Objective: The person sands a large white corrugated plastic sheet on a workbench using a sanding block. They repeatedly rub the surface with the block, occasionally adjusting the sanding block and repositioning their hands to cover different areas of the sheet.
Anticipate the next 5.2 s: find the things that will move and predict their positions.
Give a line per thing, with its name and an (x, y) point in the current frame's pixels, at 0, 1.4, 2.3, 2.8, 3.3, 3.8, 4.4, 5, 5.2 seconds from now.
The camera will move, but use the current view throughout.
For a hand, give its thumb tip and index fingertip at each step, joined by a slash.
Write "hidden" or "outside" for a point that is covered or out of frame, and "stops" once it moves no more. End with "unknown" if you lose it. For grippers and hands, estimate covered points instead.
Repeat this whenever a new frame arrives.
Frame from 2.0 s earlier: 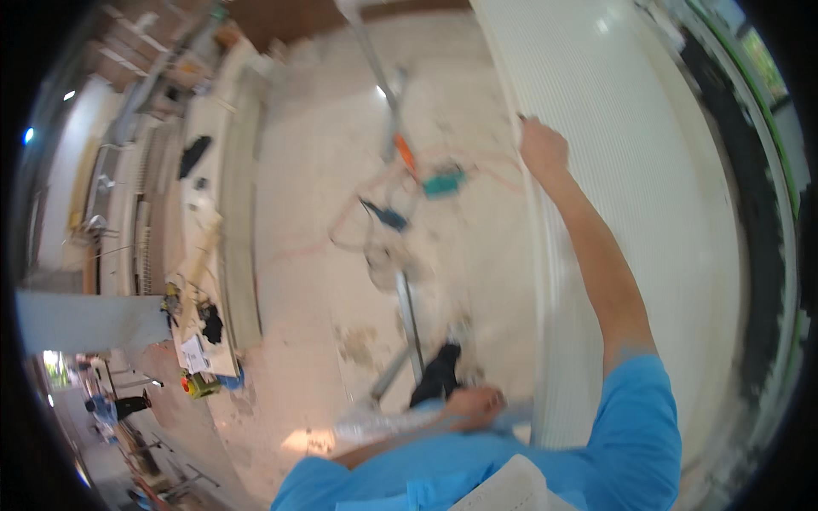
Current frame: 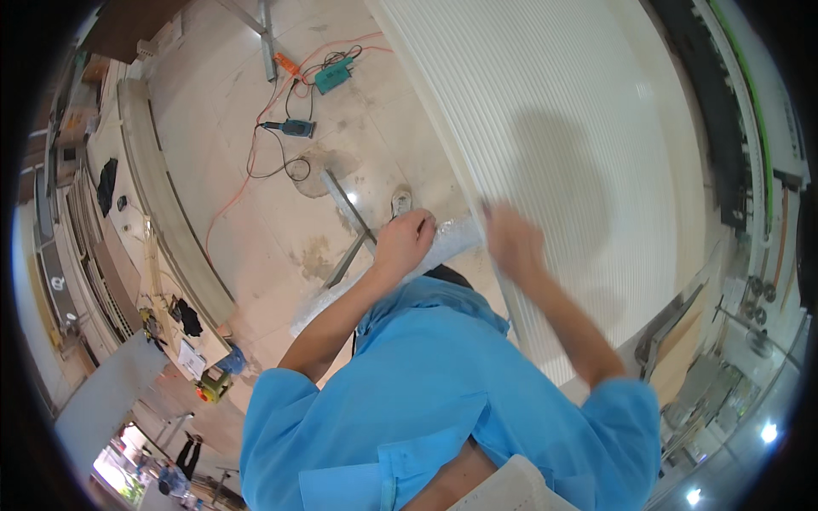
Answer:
small dark sanding block: (486, 206) outside (449, 88) (448, 94) (416, 43) (512, 272) (524, 264) stops
left hand: (431, 222)/(430, 221) (434, 94)/(435, 105) (429, 92)/(433, 100) (423, 87)/(427, 98) (419, 82)/(424, 94) (410, 73)/(414, 88) (405, 69)/(409, 84) (391, 45)/(389, 60) (390, 41)/(391, 53)
right hand: (486, 211)/(493, 215) outside (454, 100)/(462, 105) (452, 103)/(461, 108) (431, 70)/(434, 68) (514, 275)/(519, 278) (522, 272)/(526, 273) (523, 263)/(526, 262) (526, 265)/(529, 265)

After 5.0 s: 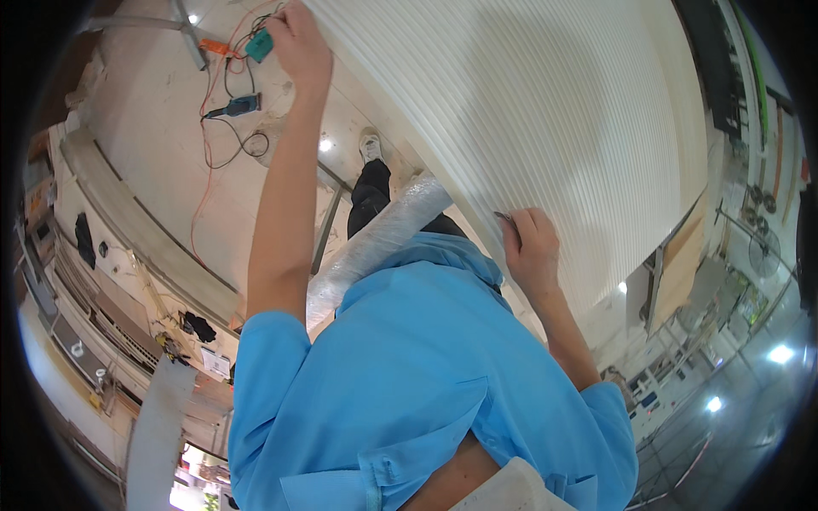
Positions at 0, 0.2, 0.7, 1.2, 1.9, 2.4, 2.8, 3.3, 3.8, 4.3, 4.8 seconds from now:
small dark sanding block: (504, 217) (509, 216) (512, 218) (399, 43) (505, 201) (519, 230) (528, 253) (524, 228) (518, 199) (443, 82) outside
left hand: (295, 7)/(301, 24) (292, 4)/(300, 15) (289, 8)/(292, 13) (308, 6)/(314, 15) (308, 2)/(314, 12) outside/(316, 14) outside/(318, 10) outside/(312, 11) (288, 1)/(311, 16) (313, 10)/(330, 24) (309, 7)/(325, 20)
right hand: (508, 220)/(511, 219) (512, 221)/(514, 221) (511, 225)/(517, 226) (406, 50)/(408, 48) (503, 195)/(502, 192) outside (527, 249)/(529, 251) (473, 154)/(468, 144) (517, 203)/(523, 205) (447, 87)/(454, 89) outside

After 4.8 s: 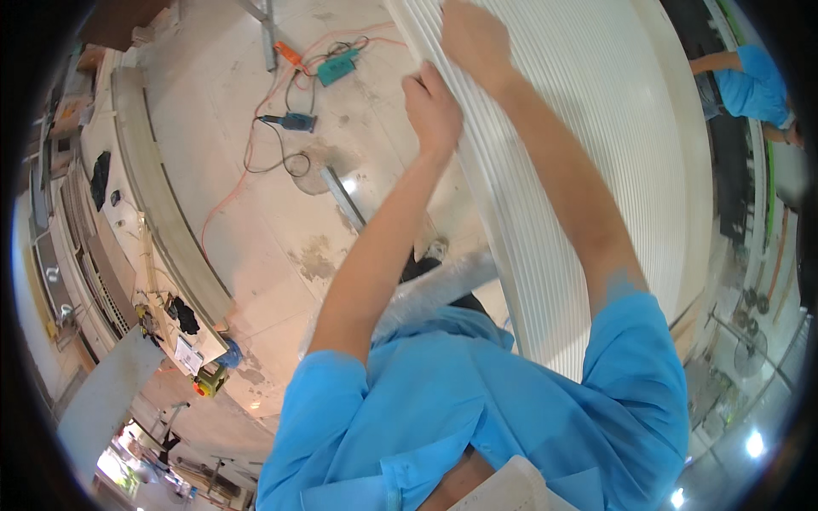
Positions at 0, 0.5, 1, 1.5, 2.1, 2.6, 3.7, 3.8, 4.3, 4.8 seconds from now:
small dark sanding block: (442, 6) (492, 100) (531, 208) (551, 296) (551, 300) (551, 303) hidden hidden (554, 283) hidden
left hand: (426, 63)/(430, 79) (425, 61)/(435, 83) (419, 50)/(421, 71) (407, 49)/(413, 68) (426, 61)/(429, 79) (421, 58)/(430, 80) (408, 47)/(419, 69) (407, 45)/(415, 67) (407, 45)/(408, 65) (427, 64)/(428, 81)
right hand: (457, 29)/(456, 26) (501, 136)/(500, 128) (537, 275)/(540, 271) (548, 300)/(553, 304) outside (547, 300)/(548, 297) (487, 99)/(484, 89) (497, 120)/(493, 112) (552, 291)/(556, 295) (497, 84)/(498, 85)

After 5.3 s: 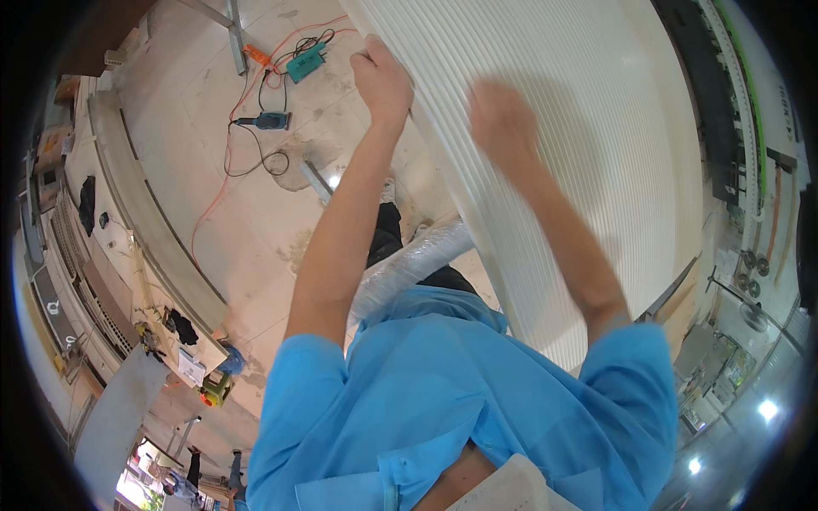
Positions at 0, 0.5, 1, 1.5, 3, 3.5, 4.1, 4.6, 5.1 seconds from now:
small dark sanding block: hidden hidden (540, 268) hidden (542, 252) (540, 239) (538, 225) (543, 235) (546, 246)
right hand: (481, 103)/(479, 99) (448, 53)/(447, 49) (536, 260)/(537, 256) (484, 131)/(483, 121) (538, 242)/(540, 241) (424, 11)/(425, 5) (538, 227)/(542, 231) outside (541, 236)/(542, 234)

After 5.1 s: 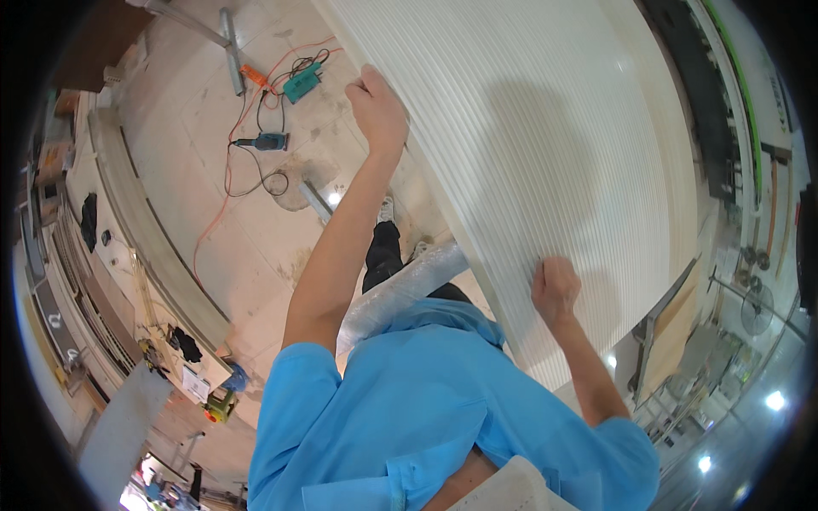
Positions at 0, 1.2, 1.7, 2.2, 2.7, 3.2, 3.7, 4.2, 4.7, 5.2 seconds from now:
small dark sanding block: (541, 262) (539, 252) hidden hidden hidden (543, 248) (545, 246) (546, 244) (550, 252) (554, 259)
left hand: (375, 65)/(374, 83) (381, 66)/(375, 85) (393, 63)/(385, 82) (386, 61)/(381, 76) (383, 53)/(376, 73) (375, 54)/(378, 68) (392, 66)/(385, 82) (387, 61)/(382, 78) (385, 59)/(380, 76) (376, 53)/(375, 65)
right hand: (535, 253)/(536, 250) (538, 257)/(543, 262) outside (528, 224)/(529, 227) (506, 163)/(506, 161) (541, 245)/(546, 252) outside (542, 238)/(544, 239) (436, 23)/(436, 23) (551, 263)/(555, 268)

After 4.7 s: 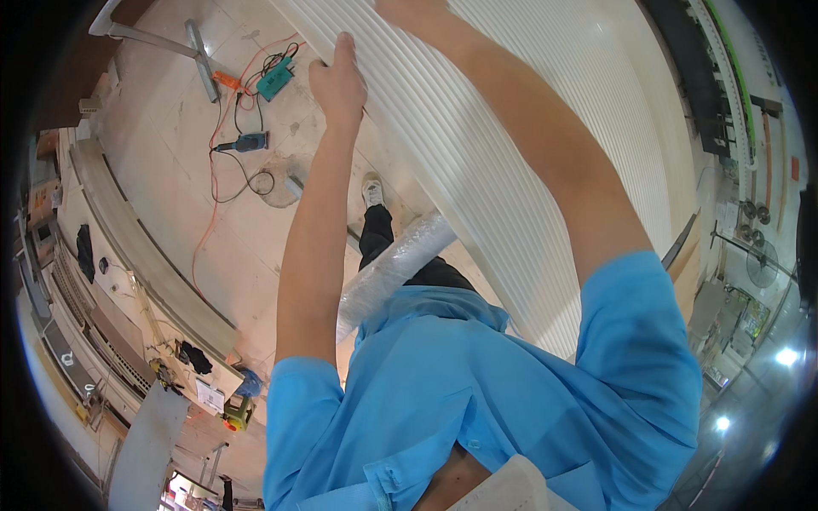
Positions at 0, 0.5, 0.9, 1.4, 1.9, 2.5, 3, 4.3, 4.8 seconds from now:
small dark sanding block: (544, 215) (549, 222) hidden hidden hidden (554, 207) hidden hidden (536, 171)
right hand: outside (546, 227)/(551, 231) (479, 96)/(483, 99) (467, 75)/(466, 75) (442, 46)/(443, 48) (548, 213)/(553, 219) (492, 103)/(497, 108) (485, 95)/(482, 93) (531, 169)/(538, 176)

